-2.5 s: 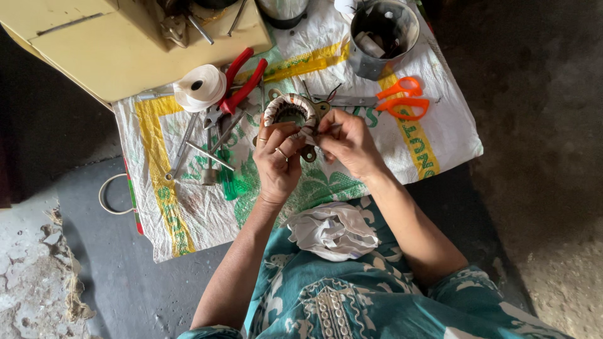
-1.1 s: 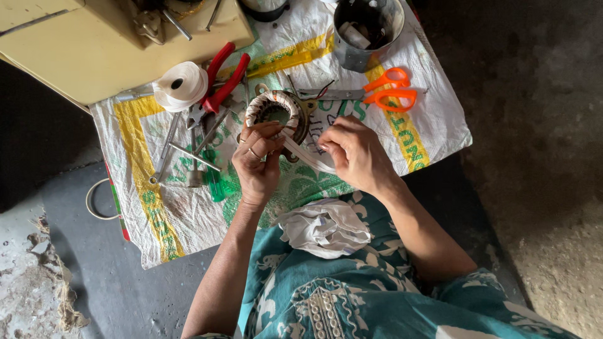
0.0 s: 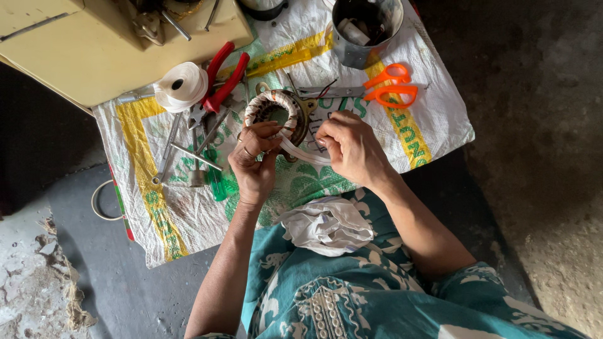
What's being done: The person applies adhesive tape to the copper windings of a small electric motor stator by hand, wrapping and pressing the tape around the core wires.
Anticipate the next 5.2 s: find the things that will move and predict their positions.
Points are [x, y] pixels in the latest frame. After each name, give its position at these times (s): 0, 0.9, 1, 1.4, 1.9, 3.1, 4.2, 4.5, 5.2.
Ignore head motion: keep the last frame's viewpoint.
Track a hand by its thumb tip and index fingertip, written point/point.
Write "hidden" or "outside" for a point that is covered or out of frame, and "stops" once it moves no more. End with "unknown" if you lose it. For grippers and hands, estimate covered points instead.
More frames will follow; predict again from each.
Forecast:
white tape strip: [305, 156] [307, 156] [308, 160] [309, 159] [308, 158] [311, 177] [298, 154] [301, 156] [322, 182]
right hand: [327, 139]/[324, 140] [319, 146]/[321, 145] [318, 142]/[323, 144] [315, 141]/[326, 148] [316, 139]/[324, 144] [335, 148]/[336, 151] [307, 148]/[313, 150] [313, 141]/[315, 149] outside/[423, 323]

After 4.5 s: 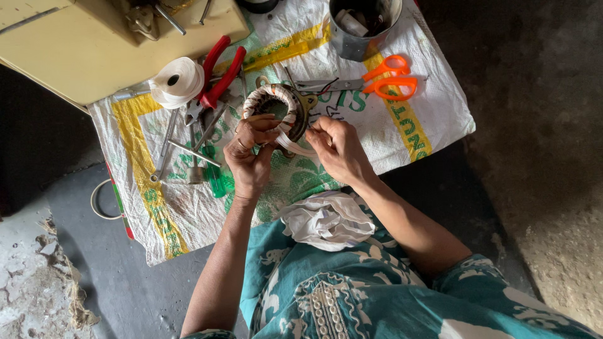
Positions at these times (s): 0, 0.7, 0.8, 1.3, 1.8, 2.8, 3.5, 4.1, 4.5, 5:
white tape strip: [298, 149] [316, 174] [313, 167] [316, 181] [319, 177] [294, 141] stops
right hand: [310, 134]/[312, 142] [418, 331]/[415, 314] [423, 308]/[388, 308] [425, 236]/[423, 260] [427, 229]/[441, 248] [310, 150]/[312, 148] [309, 152]/[309, 151] [314, 146]/[314, 146] [312, 146]/[315, 149] [309, 150]/[314, 152]

